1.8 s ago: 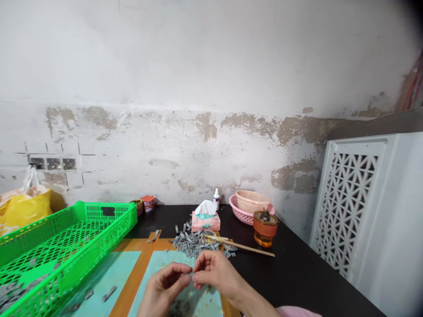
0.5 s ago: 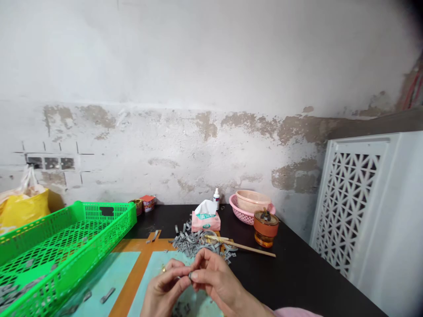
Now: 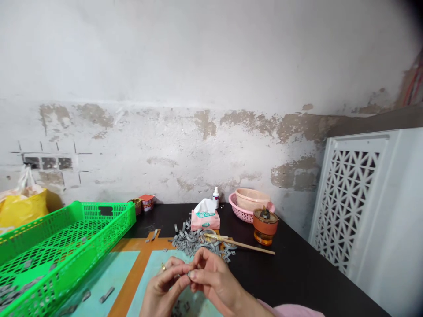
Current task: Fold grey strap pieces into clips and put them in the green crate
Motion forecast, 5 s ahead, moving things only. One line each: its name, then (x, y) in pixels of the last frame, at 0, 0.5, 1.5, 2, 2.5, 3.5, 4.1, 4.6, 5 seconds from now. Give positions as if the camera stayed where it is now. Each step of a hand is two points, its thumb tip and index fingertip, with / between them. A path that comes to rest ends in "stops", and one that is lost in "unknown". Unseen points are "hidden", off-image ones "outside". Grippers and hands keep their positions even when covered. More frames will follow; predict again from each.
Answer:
grey strap piece with clip: (190, 275) (190, 275) (189, 277) (153, 258) hidden hidden hidden hidden hidden
grey strap piece: hidden hidden hidden hidden hidden (193, 266) (193, 272) (197, 283) (196, 280)
small grey clip: hidden hidden hidden hidden hidden (190, 269) (193, 275) (195, 284) (195, 282)
left hand: (191, 276)/(193, 270) (191, 275)/(186, 279) (191, 275)/(189, 279) (155, 260)/(151, 261) (120, 266)/(121, 260) (193, 271)/(190, 267) (193, 273)/(194, 267) (200, 281)/(200, 278) (200, 280)/(202, 278)
right hand: (191, 278)/(198, 267) (190, 282)/(199, 265) (186, 280)/(192, 276) (215, 250)/(210, 252) (212, 253)/(208, 256) (194, 269)/(195, 266) (195, 280)/(197, 272) (199, 290)/(200, 272) (195, 291)/(199, 271)

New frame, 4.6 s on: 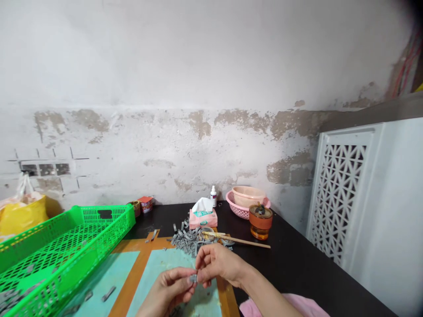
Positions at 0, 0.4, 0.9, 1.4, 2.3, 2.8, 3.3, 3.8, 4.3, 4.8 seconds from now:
grey strap piece: (194, 278) (192, 275) (199, 273) (195, 279) (191, 284) (188, 267) (187, 264) (188, 273) stops
left hand: (196, 276)/(197, 274) (196, 275)/(199, 273) (194, 274)/(194, 272) (196, 278)/(194, 282) (196, 280)/(194, 284) (184, 265)/(183, 259) (186, 266)/(188, 268) (191, 273)/(187, 272) (190, 270)/(192, 268) (195, 273)/(195, 271)
right hand: (196, 284)/(197, 268) (191, 286)/(196, 267) (197, 276)/(195, 274) (196, 283)/(197, 276) (192, 290)/(189, 283) (192, 272)/(196, 267) (189, 273)/(188, 256) (189, 276)/(189, 274) (188, 275)/(192, 271) (186, 277)/(195, 266)

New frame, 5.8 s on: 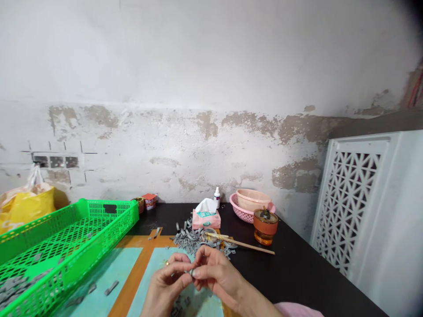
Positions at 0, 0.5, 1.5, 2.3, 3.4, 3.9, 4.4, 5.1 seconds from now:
grey strap piece: hidden hidden hidden hidden hidden hidden (209, 242) (205, 251)
left hand: (194, 273)/(194, 271) (192, 269)/(193, 267) (192, 271)/(191, 264) (189, 265)/(187, 262) (192, 269)/(190, 269) unknown
right hand: (193, 277)/(198, 264) (192, 273)/(197, 265) (191, 272)/(199, 261) (191, 273)/(191, 263) (188, 280)/(188, 276) (218, 247)/(213, 239) (212, 247)/(213, 249) (205, 246)/(205, 245)

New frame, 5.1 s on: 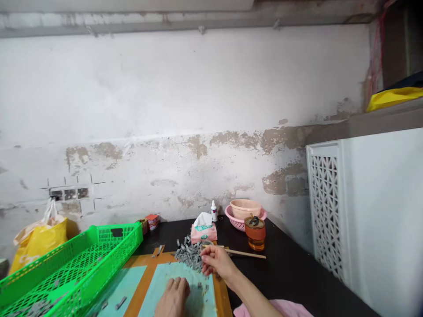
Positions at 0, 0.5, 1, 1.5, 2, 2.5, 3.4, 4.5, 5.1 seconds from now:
grey strap piece: (202, 261) (195, 273) (194, 270) (193, 267) (200, 264) (199, 264) (199, 265) (197, 272) (199, 268)
left hand: (185, 288)/(190, 297) (200, 274)/(194, 285) (192, 276)/(189, 283) (192, 275)/(185, 279) (201, 263)/(200, 262) (199, 262)/(199, 261) (197, 266)/(197, 267) (198, 264)/(200, 271) (201, 271)/(202, 269)
right hand: (200, 255)/(202, 256) (191, 268)/(191, 268) (186, 288)/(187, 278) (192, 269)/(193, 268) (197, 260)/(199, 260) (202, 263)/(202, 263) (199, 267)/(202, 260) (197, 273)/(202, 263) (199, 269)/(204, 261)

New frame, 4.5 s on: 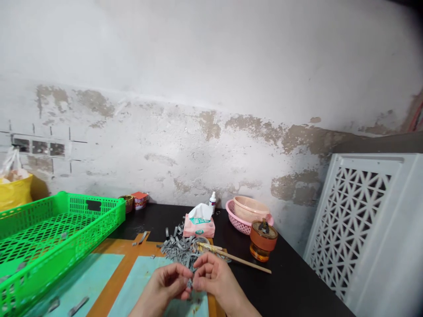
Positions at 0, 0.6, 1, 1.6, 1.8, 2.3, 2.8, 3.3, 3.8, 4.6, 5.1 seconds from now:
grey strap piece: (190, 283) (192, 278) (191, 289) (195, 285) (197, 293) (192, 293) (193, 290) (193, 285) (191, 282) (189, 278) (192, 284)
small grey clip: hidden hidden hidden (188, 286) (190, 291) (190, 291) (192, 290) (192, 285) (191, 282) (189, 278) (192, 284)
left hand: (193, 275)/(192, 281) (196, 285)/(195, 279) (201, 295)/(194, 289) (192, 283)/(189, 285) (194, 288)/(191, 290) (193, 287)/(190, 289) (195, 287)/(192, 289) (194, 281)/(192, 283) (193, 281)/(191, 282) (192, 277)/(189, 277) (195, 280)/(192, 282)
right hand: (190, 287)/(196, 269) (193, 281)/(198, 267) (189, 294)/(195, 267) (201, 283)/(196, 280) (199, 296)/(193, 289) (195, 298)/(198, 295) (192, 289)/(197, 287) (191, 284)/(196, 284) (192, 279)/(195, 280) (190, 276)/(192, 275) (189, 281)/(194, 282)

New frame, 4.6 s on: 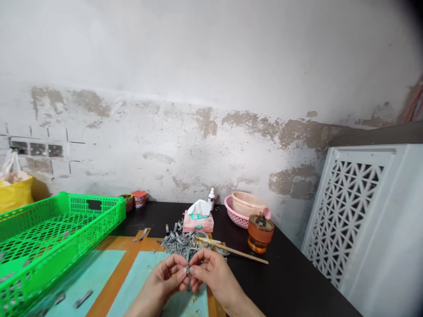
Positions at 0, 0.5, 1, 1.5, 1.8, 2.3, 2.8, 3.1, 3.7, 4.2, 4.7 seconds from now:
grey strap piece: (188, 269) (191, 275) (190, 278) (191, 256) (187, 264) (188, 272) (191, 266) (189, 268) (189, 271) (188, 276) (189, 270)
left hand: (190, 268)/(188, 269) (193, 271)/(191, 274) (193, 272)/(190, 277) (187, 263)/(186, 256) (191, 267)/(192, 263) (195, 278)/(192, 273) (192, 269)/(192, 268) (191, 269)/(192, 270) (194, 270)/(191, 276) (194, 271)/(189, 278) (193, 272)/(192, 275)
right hand: (188, 268)/(191, 267) (188, 272)/(192, 274) (188, 276)/(190, 278) (197, 258)/(198, 261) (191, 267)/(193, 268) (191, 269)/(191, 271) (190, 262)/(192, 269) (186, 271)/(192, 270) (185, 274)/(192, 272) (184, 276)/(193, 274) (189, 270)/(196, 269)

